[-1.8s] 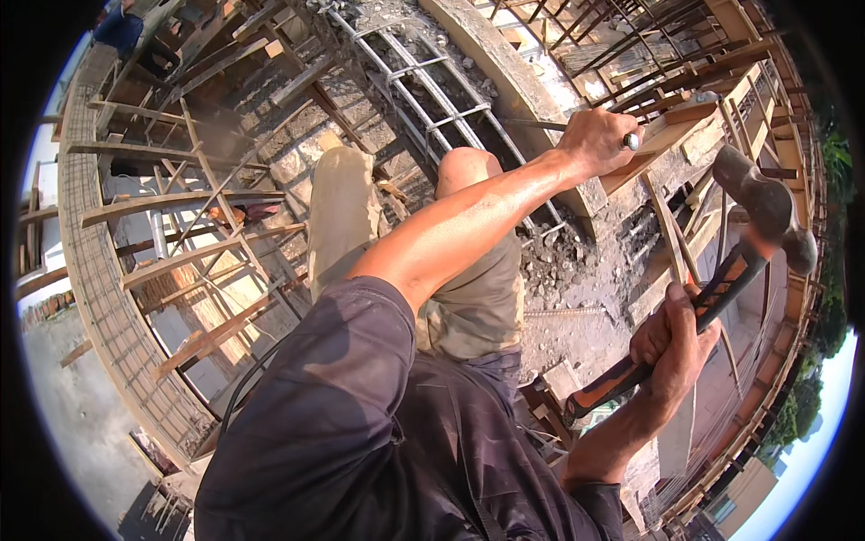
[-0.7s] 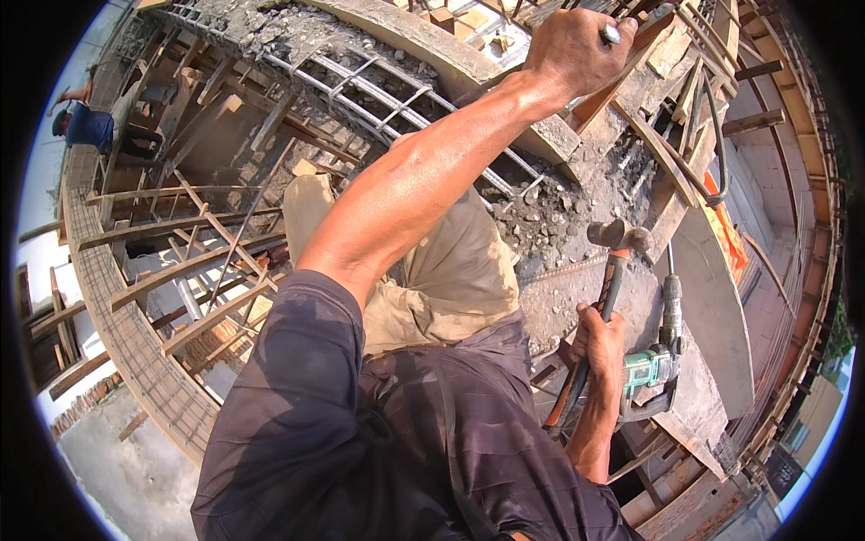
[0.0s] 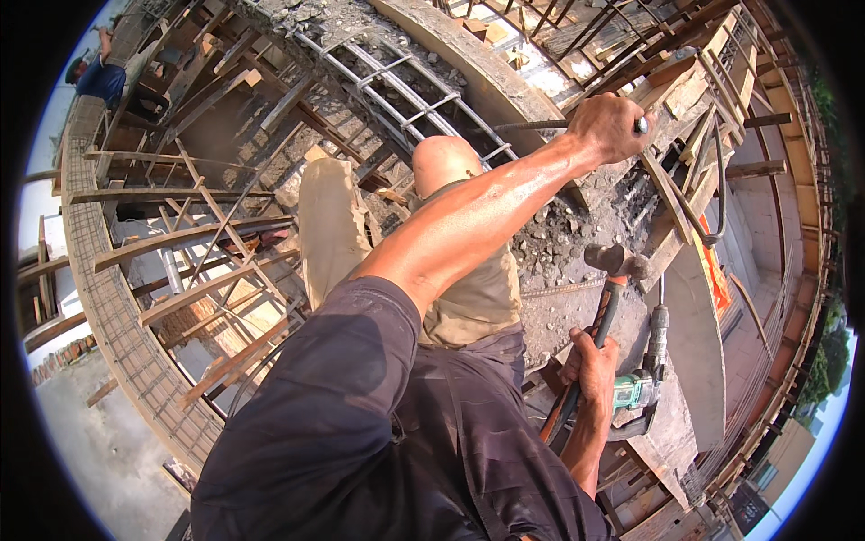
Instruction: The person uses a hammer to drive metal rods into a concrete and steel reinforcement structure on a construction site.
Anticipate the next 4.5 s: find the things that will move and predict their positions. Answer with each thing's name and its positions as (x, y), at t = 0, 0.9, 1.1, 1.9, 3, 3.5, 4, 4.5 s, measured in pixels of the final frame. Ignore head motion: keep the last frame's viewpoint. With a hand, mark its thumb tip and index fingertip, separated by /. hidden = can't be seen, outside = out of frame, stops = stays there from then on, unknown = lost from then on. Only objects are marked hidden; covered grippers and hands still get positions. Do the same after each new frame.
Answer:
black and orange handled hammer: (600, 327) (662, 312) (730, 304) (660, 220) (761, 219) (714, 216) (642, 221) (602, 230)
steel rod chisel: (584, 124) (564, 120) (565, 120) (567, 115) (568, 106) (555, 107) (560, 106) (555, 111)
left hand: (652, 124)/(630, 136) (627, 119)/(607, 133) (631, 128)/(604, 141) (624, 121)/(610, 124) (617, 105)/(606, 109) (611, 113)/(600, 109) (596, 117)/(582, 111) (595, 124)/(590, 107)
right hand: (576, 329)/(587, 348) (626, 314)/(633, 335) (685, 296)/(687, 324) (635, 225)/(645, 249) (731, 207)/(728, 237) (696, 211)/(703, 246) (624, 222)/(629, 251) (584, 221)/(597, 246)

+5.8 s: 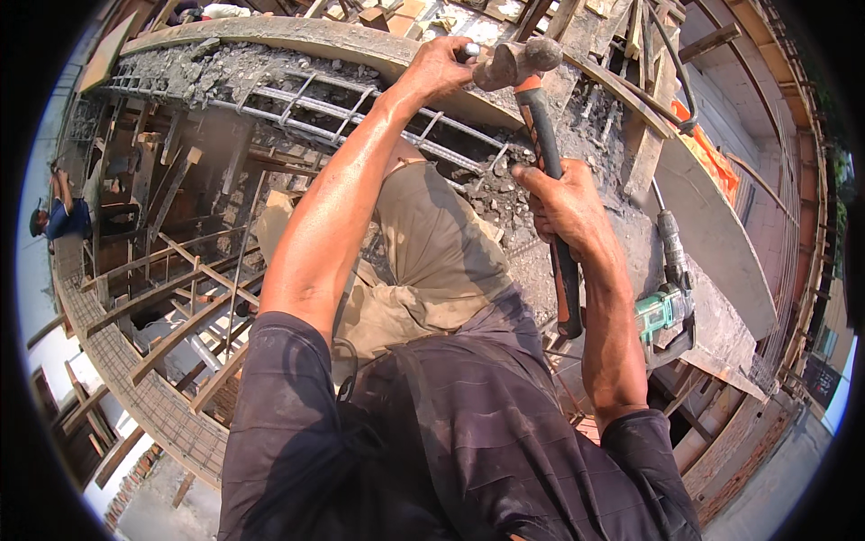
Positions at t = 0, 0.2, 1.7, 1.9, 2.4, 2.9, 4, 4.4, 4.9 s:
black and orange handled hammer: (553, 176) (578, 225) (572, 265) (570, 259) (575, 243) hidden (551, 284) (547, 265) (547, 265)
steel rod chisel: (446, 62) (447, 88) (303, 14) (193, 76) (191, 250) (215, 264) (172, 318) (187, 393) (538, 186)
left hand: (494, 69)/(478, 63) (495, 80)/(476, 93) outside/(335, 12) (182, 20)/(221, 73) (117, 272)/(155, 283) (161, 296)/(186, 307) (98, 395)/(128, 406) (148, 397)/(211, 358) (272, 280)/(254, 275)
right hand: (522, 176)/(542, 192) (560, 218)/(572, 240) (552, 271)/(557, 276) (547, 262)/(547, 275) (549, 246)/(556, 246) (576, 252)/(592, 227) (511, 239)/(533, 233) (275, 311)/(281, 271) (714, 89)/(644, 169)

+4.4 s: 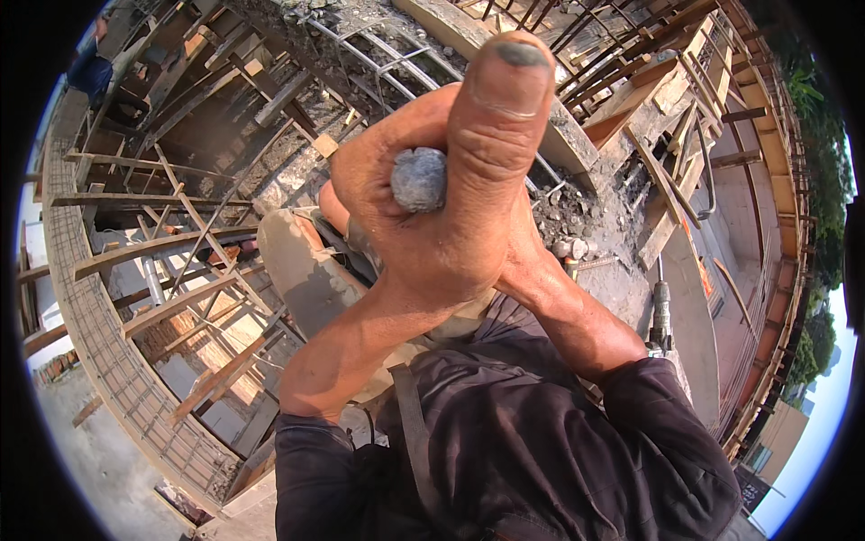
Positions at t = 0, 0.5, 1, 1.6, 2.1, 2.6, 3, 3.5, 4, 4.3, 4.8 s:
steel rod chisel: (419, 180) (659, 200) (573, 157) (592, 206) (570, 185) (553, 176) (572, 172) (562, 181) (550, 182) (564, 176) (555, 178)
left hand: (495, 94)/(467, 167) (326, 202)/(307, 189) (324, 224)/(309, 211) (323, 228)/(307, 217) (326, 223)/(311, 213) stops
right hand: (423, 200)/(451, 164) (771, 175)/(726, 207) (569, 128)/(567, 148) (614, 211)/(608, 193) (578, 190)/(591, 196) (564, 180)/(571, 183) (590, 172)/(591, 169) (577, 189)/(581, 187) (554, 184)/(556, 180) (580, 180)/(576, 176) (561, 183)/(558, 176)

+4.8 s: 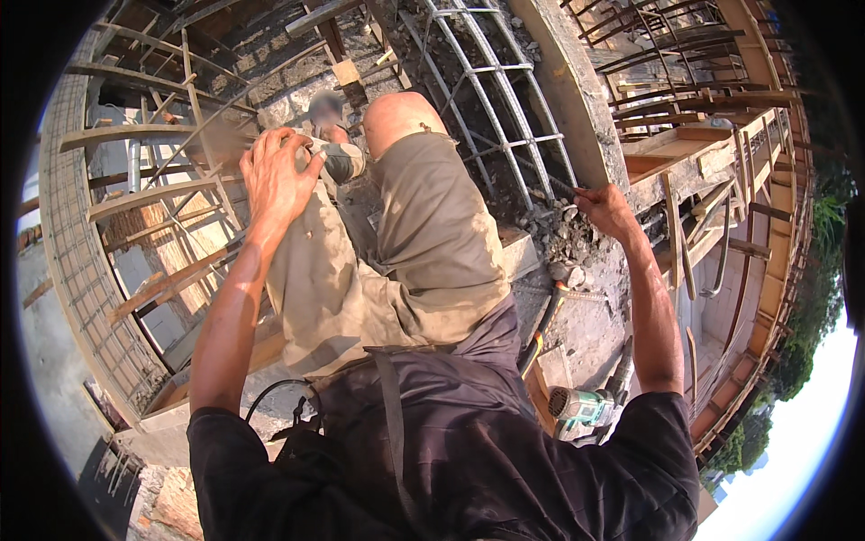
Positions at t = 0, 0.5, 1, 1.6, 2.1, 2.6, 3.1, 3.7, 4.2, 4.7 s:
steel rod chisel: (573, 191) (562, 180) (577, 187) (589, 180) (574, 187) (564, 168) (568, 188) (567, 188) (583, 186) (577, 185)
left hand: (319, 157)/(305, 144) (322, 158)/(309, 143) (321, 159)/(308, 144) (320, 160)/(307, 144) (323, 162)/(308, 145) (331, 161)/(316, 145) (338, 161)/(323, 143) (334, 160)/(319, 144) stops
right hand: (578, 199)/(577, 190) (565, 187)/(567, 181) (591, 199)/(592, 192) (603, 194)/(602, 187) (585, 196)/(583, 189) (576, 177)/(574, 171) (573, 195)/(574, 188) (580, 197)/(582, 191) (592, 196)/(593, 192) (586, 191)/(584, 187)

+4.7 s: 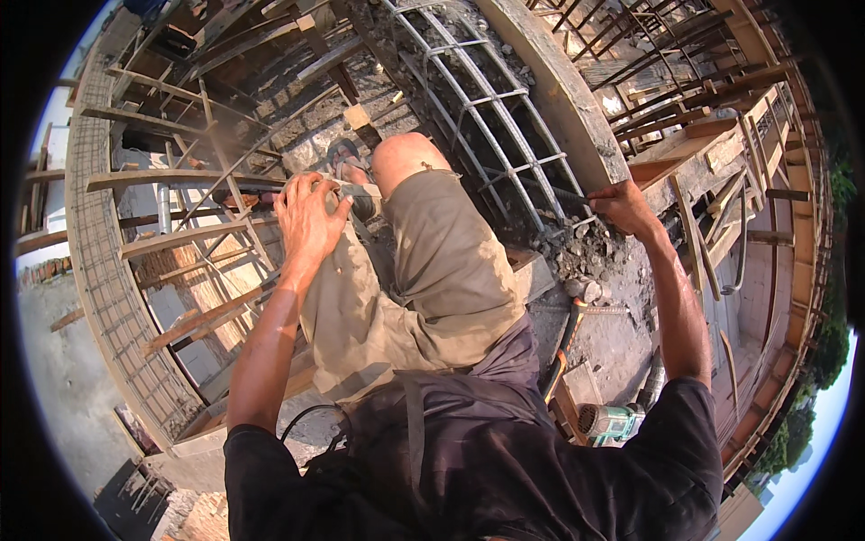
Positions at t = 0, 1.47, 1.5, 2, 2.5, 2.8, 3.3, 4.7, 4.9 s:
steel rod chisel: (584, 200) (559, 185) (559, 185) (565, 180) (584, 181) (579, 191) (612, 236) (622, 48) (605, 63)
right hand: (592, 205)/(591, 201) (562, 192)/(561, 182) (564, 193)/(562, 182) (570, 190)/(571, 183) (598, 190)/(598, 184) (592, 202)/(588, 193) (636, 258)/(634, 248) (568, 258)/(570, 259) (577, 318)/(601, 304)

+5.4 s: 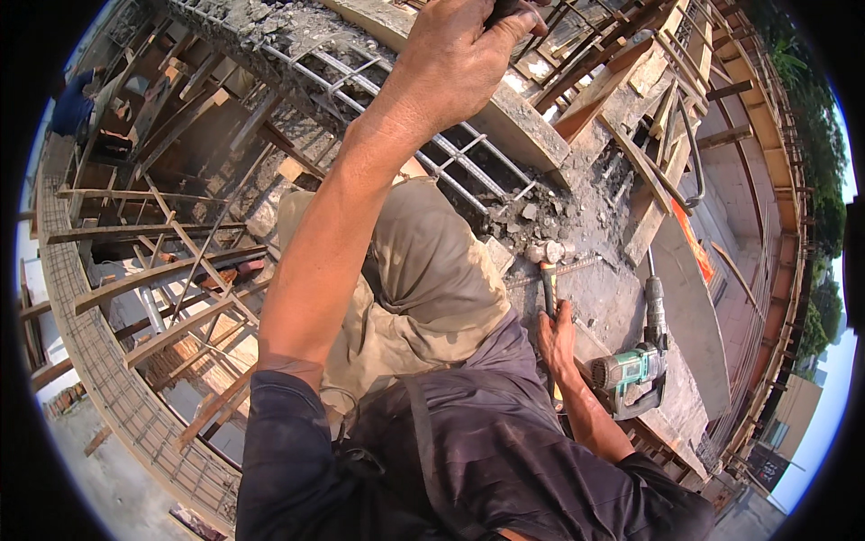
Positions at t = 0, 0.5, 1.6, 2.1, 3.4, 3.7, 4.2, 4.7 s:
black and orange handled hammer: (553, 308) (572, 295) (721, 126) (773, 155) (577, 290) (567, 302) (575, 307) (734, 254)
steel rod chisel: (489, 20) (503, 66) (506, 71) (502, 70) (536, 53) (566, 49) (570, 89) (583, 120)
left hand: (532, 17)/(536, 14) (520, 75)/(523, 66) (523, 75)/(520, 69) (520, 78)/(505, 73) (568, 27)/(564, 16) (616, 67)/(607, 43) (597, 115)/(584, 81) (603, 139)/(600, 116)
right hand: (540, 314)/(555, 303) (555, 291)/(560, 302) (646, 92)/(638, 132) (742, 89)/(728, 125) (550, 286)/(563, 301) (545, 295)/(558, 311) (562, 293)/(576, 311) (715, 212)/(714, 254)

